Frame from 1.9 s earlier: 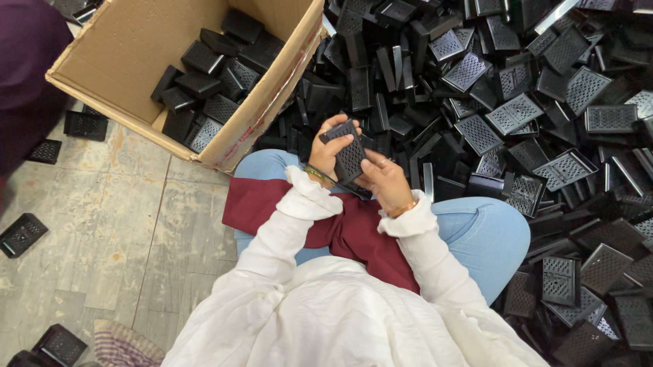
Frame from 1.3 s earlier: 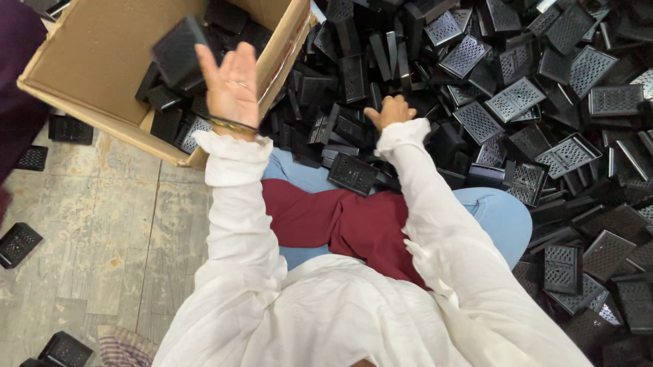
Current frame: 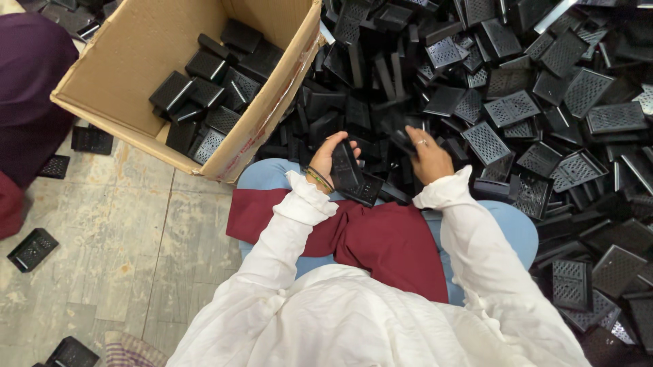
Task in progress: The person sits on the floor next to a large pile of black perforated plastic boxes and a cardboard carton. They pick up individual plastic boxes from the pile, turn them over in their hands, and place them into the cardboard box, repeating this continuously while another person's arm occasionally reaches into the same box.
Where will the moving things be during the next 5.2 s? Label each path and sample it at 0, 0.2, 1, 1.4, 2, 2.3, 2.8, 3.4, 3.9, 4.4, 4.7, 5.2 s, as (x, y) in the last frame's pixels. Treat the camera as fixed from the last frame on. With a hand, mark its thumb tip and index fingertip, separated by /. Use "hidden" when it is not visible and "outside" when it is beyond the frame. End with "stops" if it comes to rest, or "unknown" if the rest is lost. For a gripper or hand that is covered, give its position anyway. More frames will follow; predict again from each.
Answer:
black perforated plastic box: (345, 165) (336, 169) (359, 159) (358, 164) (356, 150) (272, 86) (184, 134) stops
black plastic box half: (404, 141) (418, 140) (362, 158) (360, 164) (356, 150) (273, 86) hidden hidden hidden hidden hidden hidden
black perforated plastic box: hidden hidden hidden hidden hidden hidden hidden (340, 150) (341, 162) (364, 152) (360, 158) (354, 160)
left hand: (339, 135)/(341, 135) (342, 140)/(341, 139) (338, 127)/(357, 129) (344, 137)/(359, 138) (357, 144)/(353, 137) (275, 96)/(283, 96) (321, 120)/(323, 116) (334, 125)/(330, 111) (346, 134)/(344, 131) (363, 140)/(365, 141) (335, 124)/(358, 128) (360, 142)/(355, 127)
right hand: (415, 156)/(410, 129) (418, 141)/(427, 129) (354, 180)/(362, 154) (353, 182)/(359, 156) (374, 163)/(370, 155) (382, 125)/(388, 117) (398, 83)/(407, 78) (417, 98)/(442, 87) (416, 111)/(421, 89) (362, 163)/(377, 139) (354, 174)/(361, 151) (361, 167)/(362, 149)

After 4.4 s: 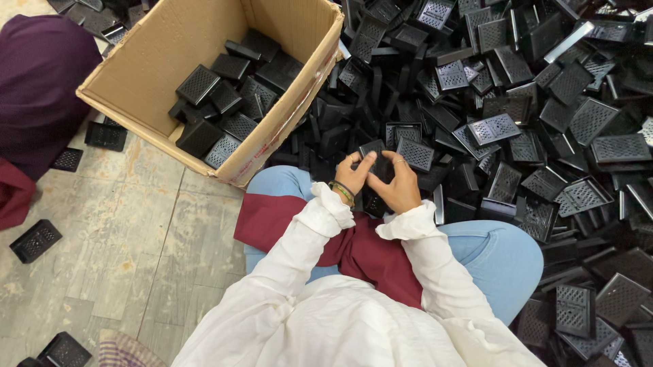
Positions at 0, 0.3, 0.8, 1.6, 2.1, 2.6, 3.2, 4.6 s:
black perforated plastic box: (371, 165) (368, 171) (362, 172) (212, 64) hidden hidden hidden hidden
black perforated plastic box: hidden hidden hidden hidden (365, 150) (346, 161) (372, 164) (373, 152)
left hand: (371, 154)/(372, 154) (345, 136)/(367, 141) (369, 155)/(364, 140) (219, 68)/(240, 64) (347, 132)/(352, 121) (344, 145)/(340, 129) (361, 145)/(364, 149) (376, 167)/(371, 157)
right hand: (370, 175)/(386, 153) (361, 186)/(369, 164) (368, 180)/(370, 162) (378, 94)/(398, 88) (380, 148)/(379, 137) (427, 126)/(432, 113) (365, 178)/(379, 154) (391, 170)/(385, 163)

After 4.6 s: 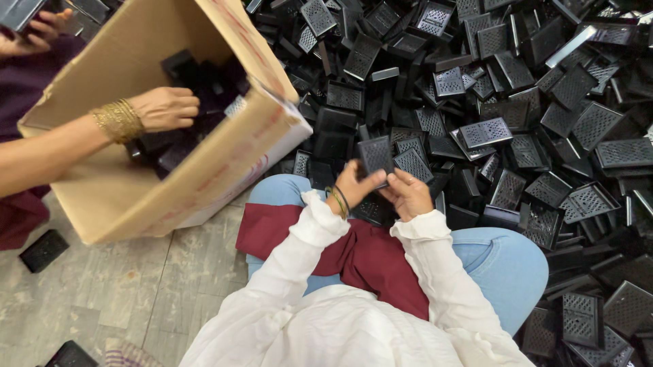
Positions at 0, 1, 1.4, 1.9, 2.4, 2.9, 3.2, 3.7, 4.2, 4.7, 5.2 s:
black perforated plastic box: (375, 158) (184, 86) hidden hidden hidden hidden hidden hidden hidden hidden hidden
black perforated plastic box: hidden hidden (390, 118) (343, 177) (379, 167) (364, 173) (365, 179) (355, 176) (191, 83) (179, 115) hidden
black perforated plastic box: hidden hidden hidden hidden hidden hidden hidden hidden hidden (403, 172) (426, 182)
left hand: (378, 173)/(374, 163) (193, 70)/(226, 59) (342, 143)/(347, 139) (339, 152)/(335, 144) (372, 153)/(374, 154) (339, 139)/(361, 142) (360, 156)/(365, 150) (348, 152)/(355, 143) (206, 99)/(216, 94) (376, 138)/(371, 125) (393, 120)/(395, 110)
right hand: (393, 176)/(387, 169) (393, 107)/(402, 109) (403, 117)/(406, 110) (408, 119)/(430, 114) (384, 160)/(392, 143) (360, 192)/(368, 173) (360, 197)/(368, 174) (380, 183)/(366, 177) (393, 154)/(405, 140) (391, 184)/(409, 161) (421, 181)/(436, 167)

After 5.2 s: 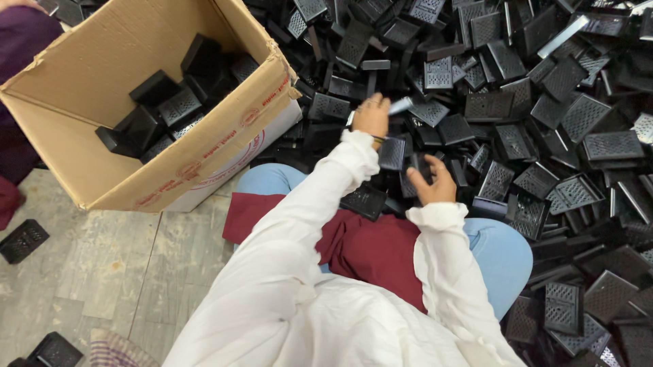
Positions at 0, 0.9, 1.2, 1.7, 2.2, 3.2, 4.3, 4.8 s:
black perforated plastic box: (417, 173) (359, 166) (358, 169) (348, 164) (350, 176) hidden hidden hidden
black perforated plastic box: hidden hidden hidden hidden hidden (427, 111) (369, 149) (355, 164)
left hand: (385, 109)/(388, 99) (339, 144)/(357, 145) (340, 147)/(357, 145) (344, 148)/(344, 133) (340, 154)/(338, 147) (354, 137)/(348, 124) (369, 149)/(369, 152) (333, 132)/(357, 135)
right hand: (412, 172)/(427, 158) (355, 181)/(363, 156) (354, 186)/(361, 162) (368, 173)/(358, 162) (368, 180)/(365, 166) (439, 116)/(440, 113) (367, 168)/(385, 145) (352, 189)/(360, 164)

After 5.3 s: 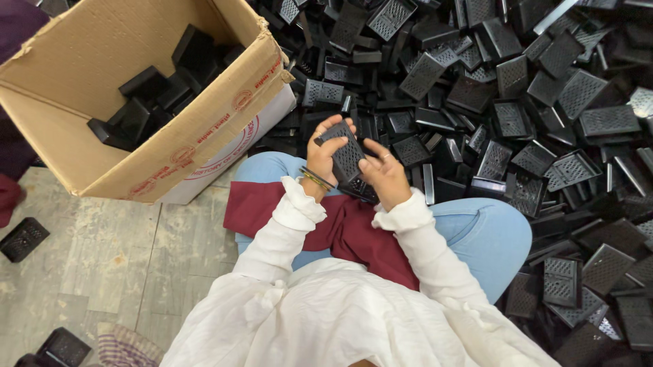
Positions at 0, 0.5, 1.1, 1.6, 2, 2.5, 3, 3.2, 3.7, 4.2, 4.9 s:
black perforated plastic box: (344, 152) (193, 67) (188, 68) (188, 68) (188, 68) (188, 68) (188, 68) hidden hidden hidden hidden
black perforated plastic box: hidden hidden (353, 127) (335, 155) (325, 165) (336, 150) (354, 157) (354, 158) (355, 136) hidden hidden
black plastic box half: hidden hidden hidden hidden hidden (401, 114) (357, 157) (356, 158) (355, 136) hidden hidden
black perforated plastic box: hidden hidden hidden hidden hidden hidden (386, 107) (386, 107) (386, 107) (386, 107) (331, 150)
left hand: (343, 140)/(340, 118) (185, 69)/(194, 57) (362, 114)/(341, 100) (329, 128)/(326, 122) (322, 137)/(322, 134) (314, 117)/(337, 121) (337, 130)/(354, 128) (361, 141)/(354, 130) (360, 151)/(351, 137) (192, 52)/(212, 45) (322, 137)/(320, 119)
right hand: (362, 165)/(361, 146) (399, 85)/(429, 77) (349, 149)/(354, 134) (405, 87)/(439, 75) (405, 89)/(442, 71) (397, 124)/(410, 102) (351, 171)/(359, 147) (351, 170)/(357, 147) (375, 157)/(372, 147) (393, 111)/(403, 104) (351, 89)/(373, 49)

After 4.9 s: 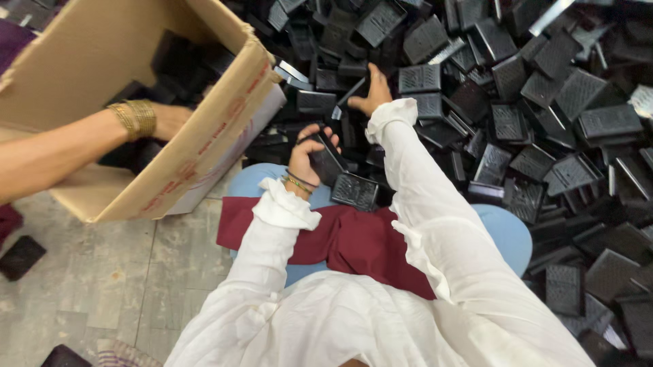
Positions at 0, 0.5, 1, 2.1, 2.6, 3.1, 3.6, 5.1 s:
black perforated plastic box: (325, 158) (348, 145) (349, 151) (337, 149) (189, 72) hidden hidden hidden
black perforated plastic box: hidden hidden hidden hidden hidden (478, 221) (384, 162) (338, 153)
black plastic box half: hidden hidden hidden hidden hidden hidden (371, 181) (338, 153)
left hand: (317, 144)/(314, 126) (343, 136)/(345, 133) (305, 115)/(342, 111) (344, 142)/(338, 121) (217, 58)/(234, 54) (391, 136)/(376, 114) (375, 194)/(366, 156) (342, 150)/(333, 138)
right hand: (345, 94)/(366, 53) (357, 152)/(372, 135) (348, 171)/(358, 143) (358, 162)/(352, 152) (450, 123)/(445, 118) (459, 243)/(485, 229) (390, 175)/(392, 158) (359, 169)/(355, 160)

